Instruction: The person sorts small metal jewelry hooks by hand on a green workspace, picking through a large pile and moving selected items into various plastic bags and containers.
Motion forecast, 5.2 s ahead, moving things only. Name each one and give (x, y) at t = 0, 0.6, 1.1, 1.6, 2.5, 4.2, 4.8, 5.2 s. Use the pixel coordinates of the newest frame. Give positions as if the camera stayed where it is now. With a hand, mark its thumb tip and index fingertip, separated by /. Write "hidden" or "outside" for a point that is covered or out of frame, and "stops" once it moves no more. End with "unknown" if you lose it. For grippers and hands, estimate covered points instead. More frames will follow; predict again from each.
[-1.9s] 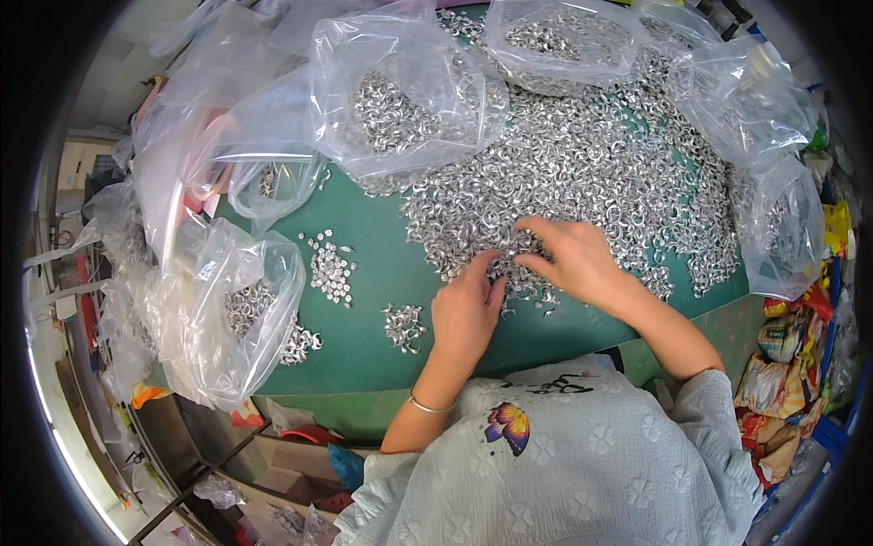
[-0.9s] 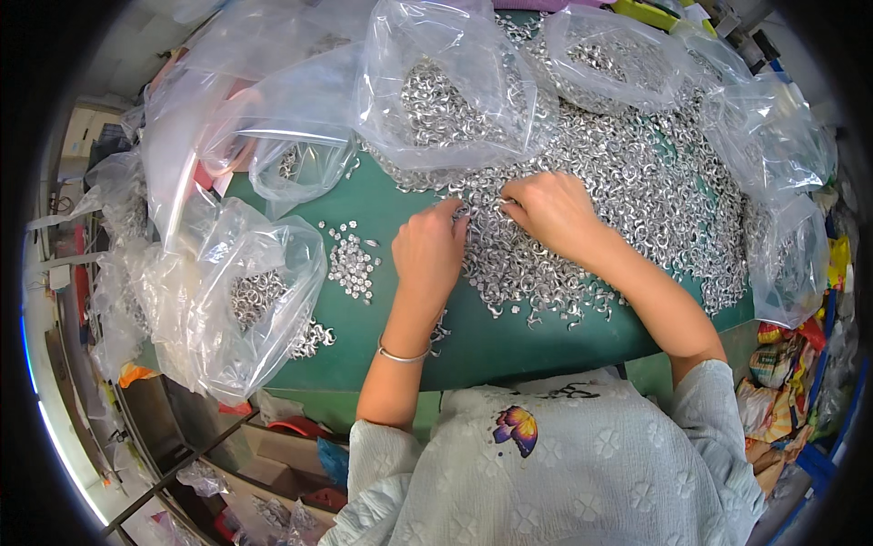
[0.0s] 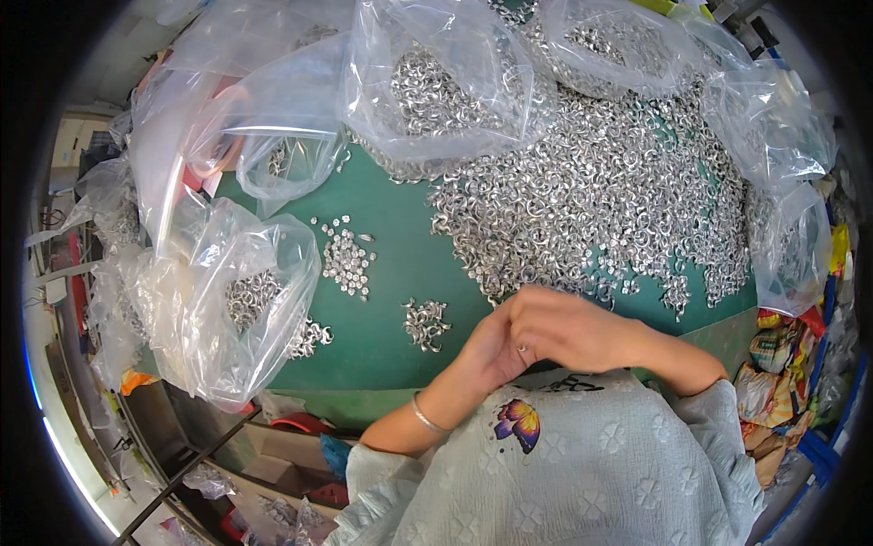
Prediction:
handful of silver metal hooks: (522, 347) (502, 353) (476, 303) (520, 324) (666, 248) hidden hidden hidden
left hand: (516, 293)/(542, 299) (533, 344)/(537, 341) (487, 293)/(476, 284) (517, 283)/(536, 287) (668, 243)/(698, 216) (618, 184)/(622, 176) (623, 173)/(630, 160) (628, 146)/(630, 150)
right hand: (524, 340)/(521, 342) (515, 284)/(496, 260) (515, 293)/(504, 281) (542, 308)/(536, 294) (684, 217)/(664, 197) (696, 218)/(698, 222) (679, 221)/(689, 215) (720, 229)/(717, 215)

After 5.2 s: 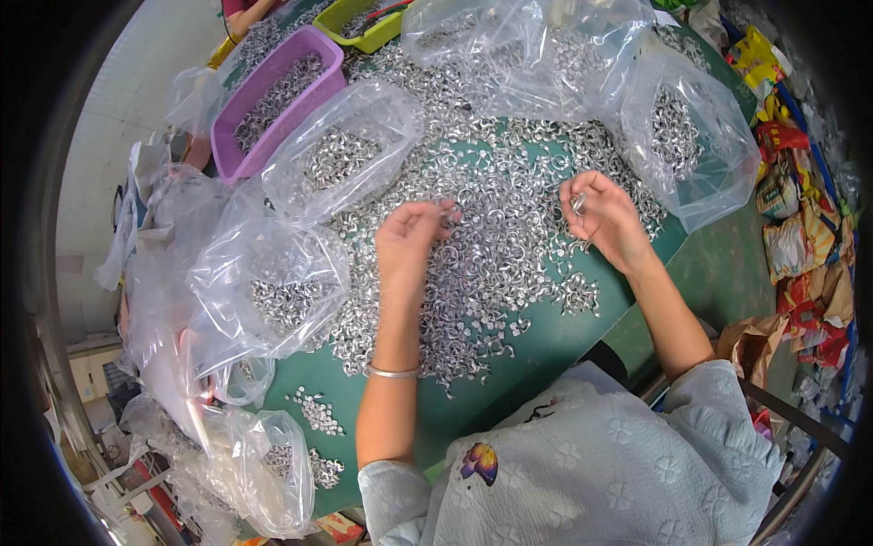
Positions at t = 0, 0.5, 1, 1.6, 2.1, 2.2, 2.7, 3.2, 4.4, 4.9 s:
handful of silver metal rings: hidden hidden hidden (430, 223) (438, 243) (440, 247) (406, 264) (413, 280) (415, 290) hidden
small bunch of silver metal rings: (580, 203) (561, 213) hidden hidden (571, 198) (581, 210) (566, 209) (549, 209) (607, 173) (597, 161)
left hand: (437, 209)/(440, 210) (428, 224)/(424, 213) (440, 207)/(438, 202) (455, 212)/(454, 200) (448, 242)/(441, 232) (451, 239)/(446, 231) (430, 256)/(428, 246) (407, 262)/(411, 245) (416, 251)/(432, 241) (398, 243)/(411, 237)
right hand: (582, 200)/(571, 188) (540, 216)/(541, 224) (529, 191)/(527, 183) (559, 221)/(569, 212) (573, 203)/(562, 199) (575, 202)/(562, 211) (498, 214)/(505, 208) (536, 196)/(530, 202) (609, 125)/(596, 143) (590, 139)/(595, 157)

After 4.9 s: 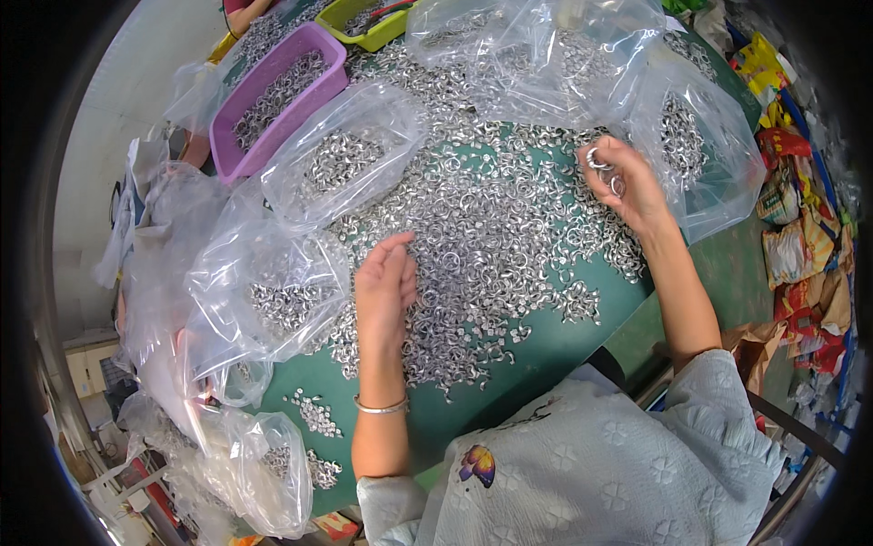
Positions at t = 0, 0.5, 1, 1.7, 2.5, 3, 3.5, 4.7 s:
handful of silver metal rings: hidden hidden hidden hidden (394, 229) (393, 256) hidden (413, 244)
small bunch of silver metal rings: (604, 169) hidden hidden hidden hidden (570, 175) (582, 177) (522, 186)
left hand: (401, 247)/(413, 240) (450, 174)/(433, 166) (436, 193)/(440, 199) (445, 244)/(444, 238) (388, 206)/(401, 208) (375, 243)/(402, 216) (457, 199)/(451, 185) (425, 238)/(418, 228)
right hand: (598, 146)/(602, 164) (593, 187)/(593, 181) (593, 182)/(597, 179) (533, 167)/(533, 160) (542, 176)/(541, 164) (560, 153)/(548, 163) (573, 134)/(563, 160) (497, 162)/(506, 175)

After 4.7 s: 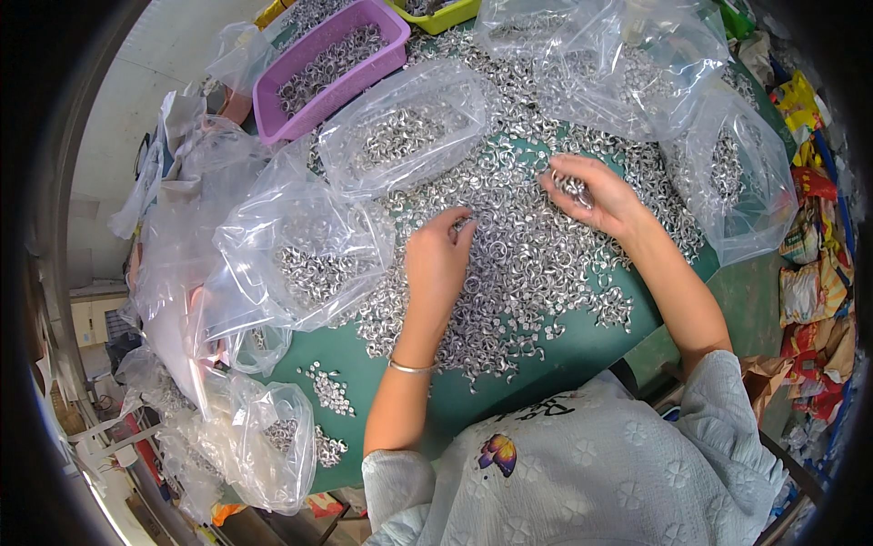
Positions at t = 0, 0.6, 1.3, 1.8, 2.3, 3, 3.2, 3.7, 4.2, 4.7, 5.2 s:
handful of silver metal rings: (457, 229) (450, 264) (441, 312) (459, 358) (474, 397) (450, 394) (443, 394) (425, 391) (453, 407) (459, 408) (461, 408)
small bunch of silver metal rings: (573, 187) (627, 227) (568, 268) hidden hidden hidden hidden hidden hidden hidden hidden
left hand: (470, 225)/(464, 215) (453, 216)/(469, 218) (449, 300)/(451, 296) (494, 353)/(526, 344) (471, 362)/(489, 362) (441, 324)/(436, 323) (434, 322)/(433, 323) (409, 367)/(428, 366) (442, 378)/(456, 370) (449, 374)/(467, 374) (455, 379)/(470, 370)
right hand: (552, 160)/(559, 174) (604, 187)/(619, 222) (539, 256)/(529, 270) (487, 393)/(502, 382) (445, 303)/(440, 295) (468, 273)/(459, 268) (465, 290)/(456, 284) (481, 262)/(468, 271) (472, 331)/(473, 321) (490, 288)/(494, 287) (453, 339)/(451, 332)

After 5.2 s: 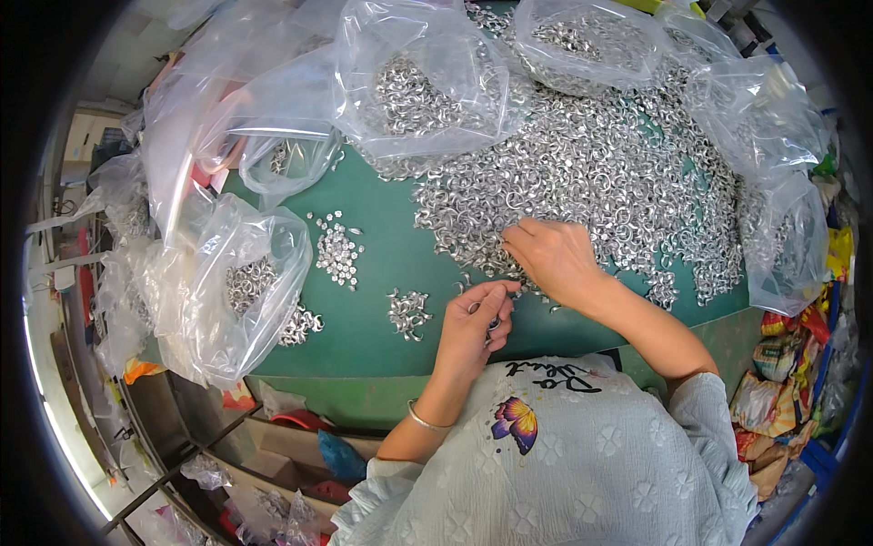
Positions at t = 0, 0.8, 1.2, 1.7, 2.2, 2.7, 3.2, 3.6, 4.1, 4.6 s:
handful of silver metal rings: (490, 324) (493, 324) (465, 308) (499, 284) (238, 301) hidden hidden hidden hidden hidden
left hand: (499, 289)/(515, 287) (486, 275)/(510, 279) (455, 270)/(477, 278) (484, 240)/(503, 251) (220, 303)/(223, 289) (210, 302)/(219, 295) (503, 245)/(467, 194) (537, 232)/(553, 199) (496, 222)/(495, 193) (498, 174)/(502, 163)
right hand: (514, 247)/(516, 238) (492, 305)/(480, 298) (488, 207)/(489, 215) (562, 225)/(543, 220) (540, 283)/(530, 281) (556, 288)/(558, 254) (519, 250)/(510, 217) (566, 192)/(551, 153) (613, 162)/(616, 136) (616, 191)/(619, 182)

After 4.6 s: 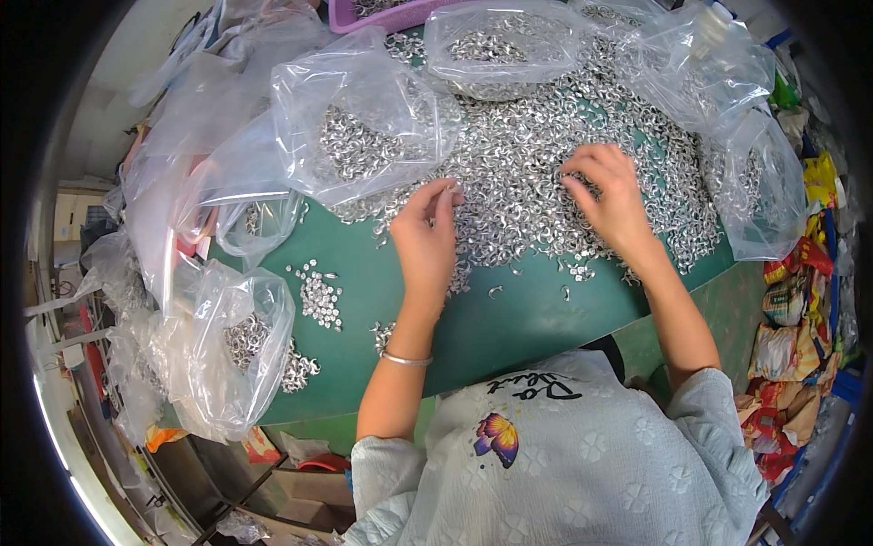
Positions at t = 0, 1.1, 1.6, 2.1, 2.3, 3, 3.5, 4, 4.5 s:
few silver metal rings: hidden hidden hidden hidden hidden (504, 209) (519, 201) (531, 194) (524, 200)
few silver metal rings: hidden (617, 177) hidden hidden hidden (646, 196) (643, 192) (639, 189) (635, 185)
left hand: (449, 194)/(451, 183) (527, 185)/(531, 173) (487, 175)/(497, 166) (486, 178)/(482, 180) (497, 176)/(498, 174) (498, 180)/(504, 205) (545, 210)/(558, 210) (545, 187)/(532, 180) (536, 194)/(529, 188)
right hand: (569, 183)/(569, 173) (619, 183)/(617, 167) (616, 186)/(613, 181) (614, 211)/(622, 205) (616, 211)/(620, 209) (653, 190)/(649, 195) (644, 186)/(643, 187) (606, 177)/(607, 187) (618, 185)/(618, 187)

